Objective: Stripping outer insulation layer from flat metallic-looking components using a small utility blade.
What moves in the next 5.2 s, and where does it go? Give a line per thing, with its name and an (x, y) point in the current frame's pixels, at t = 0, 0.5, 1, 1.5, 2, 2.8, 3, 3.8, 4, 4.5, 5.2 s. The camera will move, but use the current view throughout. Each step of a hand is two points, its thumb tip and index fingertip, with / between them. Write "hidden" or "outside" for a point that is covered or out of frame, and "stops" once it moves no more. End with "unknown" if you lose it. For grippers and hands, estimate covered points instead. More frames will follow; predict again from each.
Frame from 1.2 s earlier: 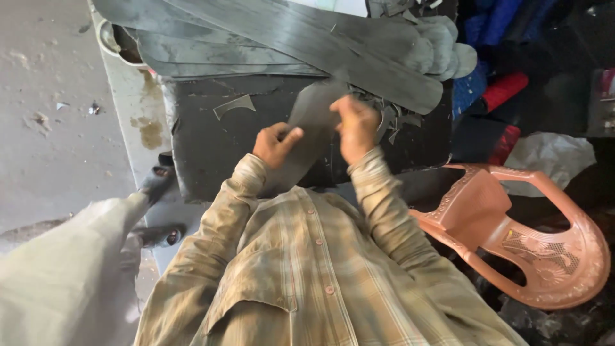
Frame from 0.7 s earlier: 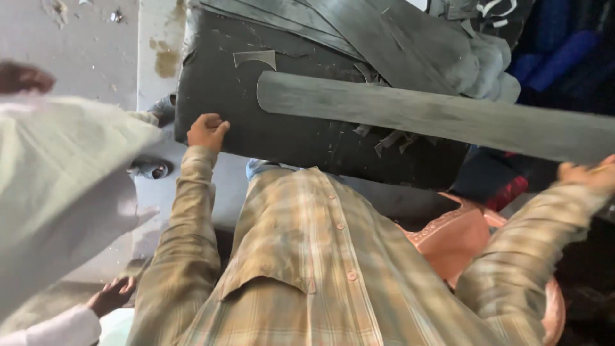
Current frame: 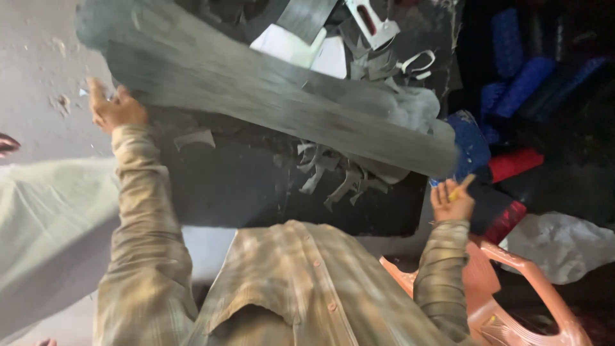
long gray strip with rounded ends: (283, 104) (312, 94) stops
long gray strip with square ends: (307, 14) outside outside (233, 176) (198, 217) (253, 202) (249, 208) (251, 206) stops
small yellow-handled utility blade: (461, 186) (450, 159) (440, 138) (389, 130) (291, 162) (312, 143) (289, 137) (292, 139) (291, 139) (294, 138) (290, 132)
left hand: (124, 85)/(103, 74) (341, 12)/outside (319, 24)/(305, 24) (147, 283)/(140, 288) (75, 314)/(66, 324) (283, 156)/(279, 144) stops
right hand: (467, 186)/(457, 184) (452, 159)/(443, 158) (442, 136)/(433, 136) (389, 130)/(380, 132) (296, 162)/(301, 161) (313, 143)/(312, 140) (295, 136)/(294, 133) (303, 137)/(293, 134) (303, 137)/(293, 134) (306, 135)/(297, 132) (298, 134)/(292, 129)

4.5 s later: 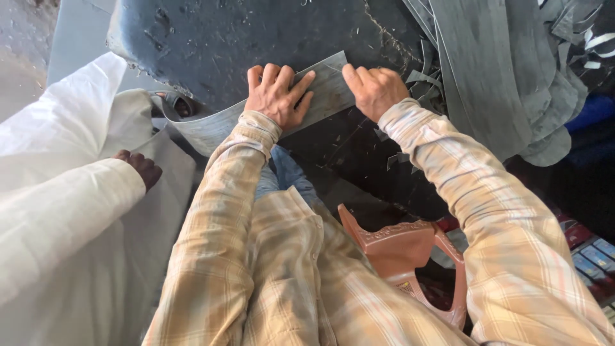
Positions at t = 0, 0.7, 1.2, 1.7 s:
small yellow-handled utility blade: (339, 70) (344, 61) (326, 63) (326, 66)
right hand: (359, 80)/(351, 67) (354, 73)/(351, 59) (340, 66)/(333, 58) (342, 69)/(334, 59)

